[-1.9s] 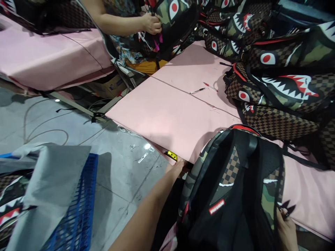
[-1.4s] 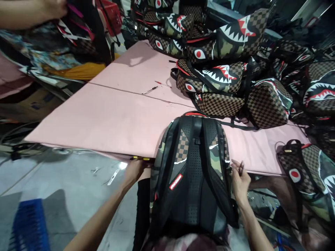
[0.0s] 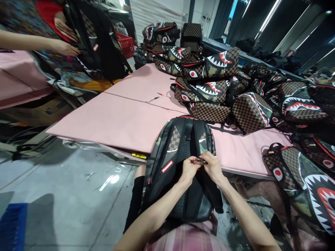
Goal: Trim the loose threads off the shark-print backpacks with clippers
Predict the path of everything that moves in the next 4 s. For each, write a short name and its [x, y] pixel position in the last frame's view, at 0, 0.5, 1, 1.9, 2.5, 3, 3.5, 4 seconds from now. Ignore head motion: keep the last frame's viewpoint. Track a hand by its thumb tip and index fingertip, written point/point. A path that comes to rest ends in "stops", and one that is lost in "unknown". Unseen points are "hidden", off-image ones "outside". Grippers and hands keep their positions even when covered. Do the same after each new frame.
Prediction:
black thread clippers: [200, 161] [200, 147] [206, 147] [206, 152] [200, 150] [204, 163] [200, 163] [196, 151]
right hand: [206, 161]/[201, 160] [205, 149]/[198, 147] [206, 148]/[202, 146] [204, 150]/[203, 150] [203, 152]/[201, 150] [207, 163]/[202, 163] [206, 163]/[200, 162] [203, 151]/[197, 149]

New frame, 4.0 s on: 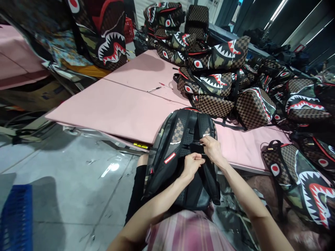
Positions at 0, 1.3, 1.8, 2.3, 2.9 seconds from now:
black thread clippers: [199, 143] [184, 176] [243, 170] [220, 182] [233, 170]
small white scrap: hidden [164, 174] [147, 145] hidden hidden
left hand: [205, 160]/[202, 159] [157, 171]/[157, 174] [146, 146]/[146, 148] [143, 156]/[143, 153] [160, 169]/[146, 148]
right hand: [206, 144]/[199, 142] [180, 175]/[179, 174] [233, 167]/[233, 167] [214, 180]/[217, 172] [224, 170]/[221, 168]

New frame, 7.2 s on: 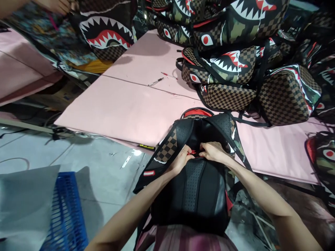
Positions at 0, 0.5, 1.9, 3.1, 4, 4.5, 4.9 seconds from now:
shark-print backpack with black padded back: [194, 173] [193, 171] [195, 176] [221, 169] [224, 171] [225, 171] [221, 167]
black thread clippers: [199, 153] [197, 150] [205, 141] [235, 232] [232, 232] [253, 235] [250, 232]
left hand: [193, 156]/[191, 154] [193, 156]/[191, 150] [191, 151]/[192, 159] [210, 221]/[209, 206] [222, 212]/[220, 217] [237, 226]/[229, 230] [236, 216]/[232, 217]
right hand: [201, 154]/[201, 151] [199, 154]/[199, 151] [204, 142]/[203, 142] [236, 232]/[233, 216] [231, 237]/[230, 226] [253, 242]/[249, 230] [252, 241]/[249, 231]

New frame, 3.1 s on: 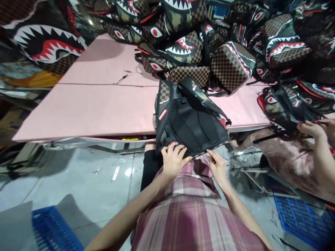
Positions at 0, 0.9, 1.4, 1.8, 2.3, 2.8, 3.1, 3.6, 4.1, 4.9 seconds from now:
shark-print backpack with black padded back: [189, 120] [192, 121] [192, 119] [191, 121] [191, 121] [192, 121] [193, 120] [192, 123] [193, 122] [182, 128]
black thread clippers: [210, 157] [208, 158] [222, 153] [220, 153] [220, 155] [216, 155] [219, 156] [206, 160] [189, 166] [195, 150]
left hand: [191, 156]/[189, 149] [199, 149]/[199, 154] [209, 150]/[206, 157] [210, 149]/[209, 152] [211, 149]/[209, 149] [207, 147]/[207, 151] [198, 145]/[199, 151] [177, 164]/[180, 154] [183, 163]/[186, 153] [166, 145]/[159, 137]
right hand: [210, 155]/[208, 150] [207, 159]/[207, 157] [221, 156]/[220, 154] [221, 156]/[220, 154] [221, 156]/[220, 156] [216, 155]/[216, 153] [216, 155]/[215, 155] [204, 161]/[204, 156] [193, 167]/[187, 163] [200, 150]/[196, 149]

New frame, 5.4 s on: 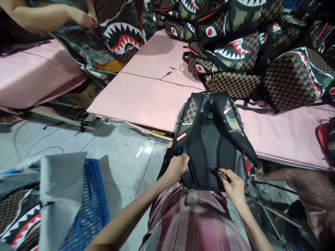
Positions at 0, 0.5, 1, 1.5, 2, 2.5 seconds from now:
black thread clippers: [220, 174] [190, 139] [188, 137] [197, 140] [200, 141] [190, 141]
left hand: [189, 162]/[190, 165] [178, 142]/[184, 136] [178, 142]/[183, 135] [184, 141]/[189, 140] [185, 142]/[185, 144] [182, 142]/[183, 144]
right hand: [222, 174]/[219, 169] [193, 140]/[194, 141] [192, 140]/[192, 141] [198, 140]/[198, 139] [201, 142]/[201, 140] [190, 142]/[192, 142]

